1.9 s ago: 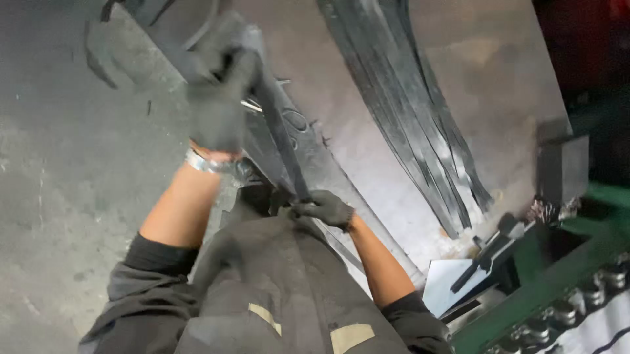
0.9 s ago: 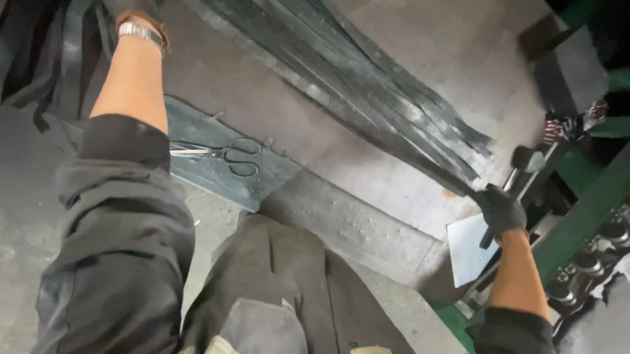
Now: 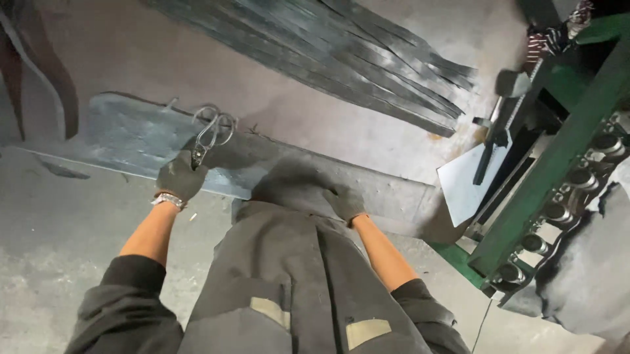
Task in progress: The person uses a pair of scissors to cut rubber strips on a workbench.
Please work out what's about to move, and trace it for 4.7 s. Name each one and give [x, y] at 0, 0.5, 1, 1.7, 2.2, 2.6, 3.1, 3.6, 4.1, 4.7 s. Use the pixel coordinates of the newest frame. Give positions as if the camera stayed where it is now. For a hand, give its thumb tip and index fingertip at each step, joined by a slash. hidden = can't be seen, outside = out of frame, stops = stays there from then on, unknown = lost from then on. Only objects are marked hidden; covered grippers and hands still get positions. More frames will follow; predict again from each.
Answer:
metal scissors: [207, 141] [297, 216] [325, 223] [326, 219] [337, 226] [312, 209] [295, 205] stops
left hand: [202, 166]/[190, 161] [291, 233]/[274, 217] [310, 226]/[303, 223] [269, 181]/[266, 184] [292, 195]/[285, 199] [276, 190]/[273, 190] [270, 193]/[272, 193] stops
right hand: [324, 193]/[329, 188] [314, 213]/[314, 197] [338, 229]/[346, 222] [339, 229]/[353, 225] [357, 232]/[363, 232] [328, 209]/[324, 215] [306, 215]/[318, 212] [299, 215]/[312, 212] [303, 216]/[312, 215] [304, 216]/[314, 215]

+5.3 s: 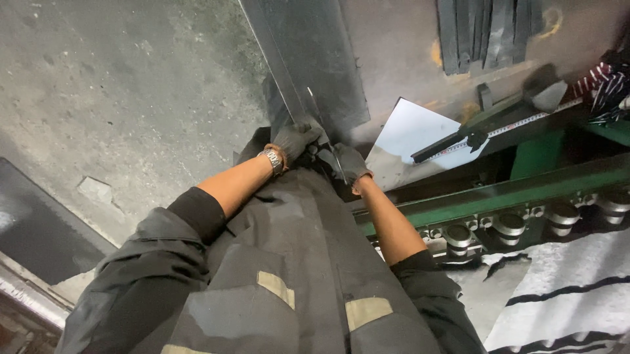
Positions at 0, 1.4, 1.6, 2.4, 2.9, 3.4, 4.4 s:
metal scissors: [327, 136] [328, 140] [324, 127] [324, 120] [327, 121] [326, 104] [324, 112]
long black rubber strip: [319, 146] [317, 130] [317, 129] [316, 122] stops
left hand: [319, 130]/[316, 139] [309, 105]/[310, 108] [311, 109]/[314, 115] [308, 88]/[309, 94] [311, 89]/[309, 97] [316, 98]/[310, 108] [305, 79]/[309, 84]
right hand: [328, 152]/[331, 156] [318, 152]/[331, 142] [324, 149]/[332, 149] [319, 145]/[328, 142] [330, 141]/[335, 141] [326, 130]/[330, 132] [321, 137]/[330, 136]

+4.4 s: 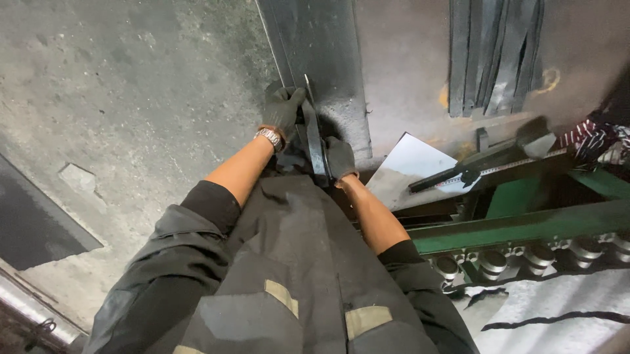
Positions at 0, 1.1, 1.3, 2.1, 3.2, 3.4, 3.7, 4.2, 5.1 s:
metal scissors: [318, 122] [323, 106] [324, 115] [332, 144] [329, 130] [327, 129] [322, 113] [326, 118] [321, 104]
long black rubber strip: [312, 133] [321, 133] [319, 132] [323, 140] [323, 134] [322, 135] [323, 140] [321, 129] [323, 138]
left hand: [302, 89]/[304, 95] [315, 105]/[313, 116] [311, 94]/[313, 102] [317, 110]/[311, 114] [314, 96]/[311, 100] [312, 99]/[309, 104] [314, 108]/[311, 117] [307, 86]/[300, 88] [311, 102]/[313, 107]
right hand: [314, 146]/[323, 145] [320, 134]/[328, 134] [325, 138]/[326, 140] [332, 156]/[338, 156] [328, 149]/[336, 148] [327, 153]/[335, 150] [322, 138]/[327, 136] [323, 142]/[333, 143] [330, 128]/[330, 128]

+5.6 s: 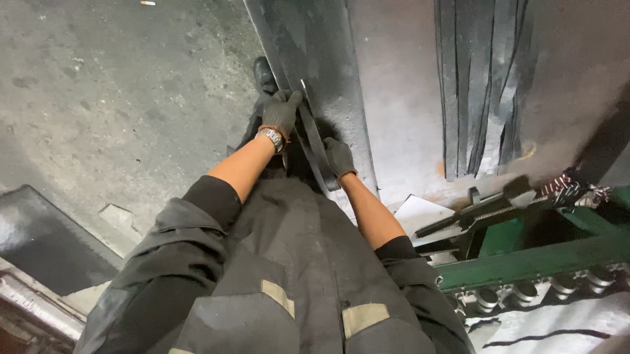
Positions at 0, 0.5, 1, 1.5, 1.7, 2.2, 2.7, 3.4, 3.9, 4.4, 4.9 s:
metal scissors: [316, 123] [315, 127] [312, 115] [319, 130] [320, 132] [319, 129] [312, 123] [315, 130] [308, 105] [313, 125] [316, 121]
left hand: [301, 92]/[297, 94] [299, 95]/[297, 99] [306, 112]/[307, 119] [300, 99]/[299, 103] [302, 100]/[299, 106] [303, 104]/[302, 110] [296, 102]/[293, 105] [295, 102]/[292, 104] [299, 107]/[295, 110] [287, 90]/[285, 91] [290, 87]/[285, 91]
right hand: [320, 144]/[323, 142] [321, 146]/[327, 149] [311, 141]/[321, 144] [330, 148]/[328, 153] [321, 154]/[330, 154] [323, 149]/[326, 150] [314, 151]/[320, 150] [315, 150]/[325, 153] [305, 136]/[315, 135] [316, 145]/[322, 147] [322, 139]/[326, 140]

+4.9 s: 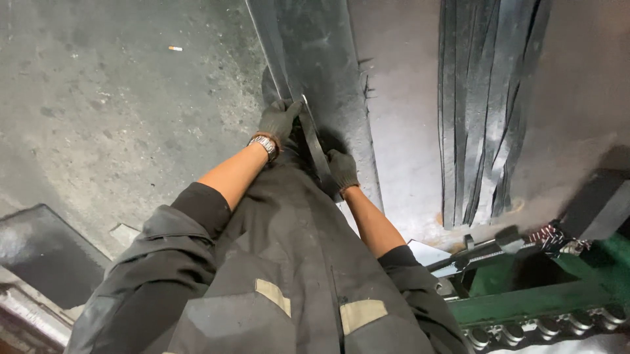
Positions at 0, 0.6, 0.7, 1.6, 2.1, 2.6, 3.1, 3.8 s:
metal scissors: [318, 138] [311, 114] [309, 113] [317, 128] [309, 104] [312, 112] [310, 118] [302, 100]
long black rubber strip: [316, 151] [315, 148] [313, 146] [312, 143] [311, 137] [312, 135] [306, 135] [301, 125]
left hand: [300, 103]/[294, 107] [300, 110]/[296, 115] [300, 111]/[296, 115] [298, 93]/[296, 96] [297, 96]/[296, 102] [290, 85]/[289, 87] [290, 85]/[291, 89] [279, 65]/[283, 69]
right hand: [323, 155]/[327, 156] [310, 137]/[315, 143] [309, 138]/[312, 141] [322, 147]/[325, 147] [313, 128]/[317, 129] [324, 133]/[321, 131] [313, 141]/[319, 141] [312, 122]/[315, 126]

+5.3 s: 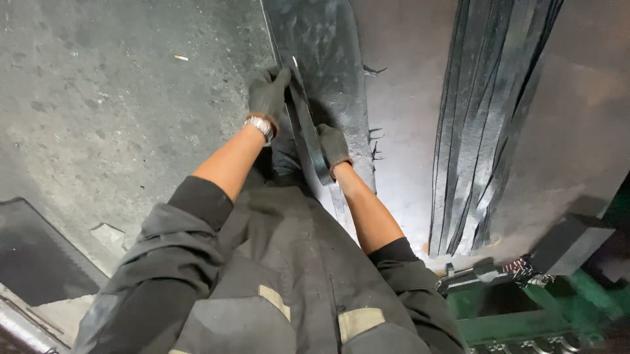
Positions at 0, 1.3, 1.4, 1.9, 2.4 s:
metal scissors: [308, 106] [300, 101] [301, 102] [300, 106] [298, 94]
left hand: [289, 70]/[288, 71] [281, 60]/[281, 62] [282, 57]/[280, 60] [282, 65]/[285, 71] [287, 75]/[290, 79]
right hand: [315, 130]/[316, 129] [307, 123]/[310, 125] [307, 124]/[310, 125] [308, 130]/[311, 134] [304, 116]/[309, 117]

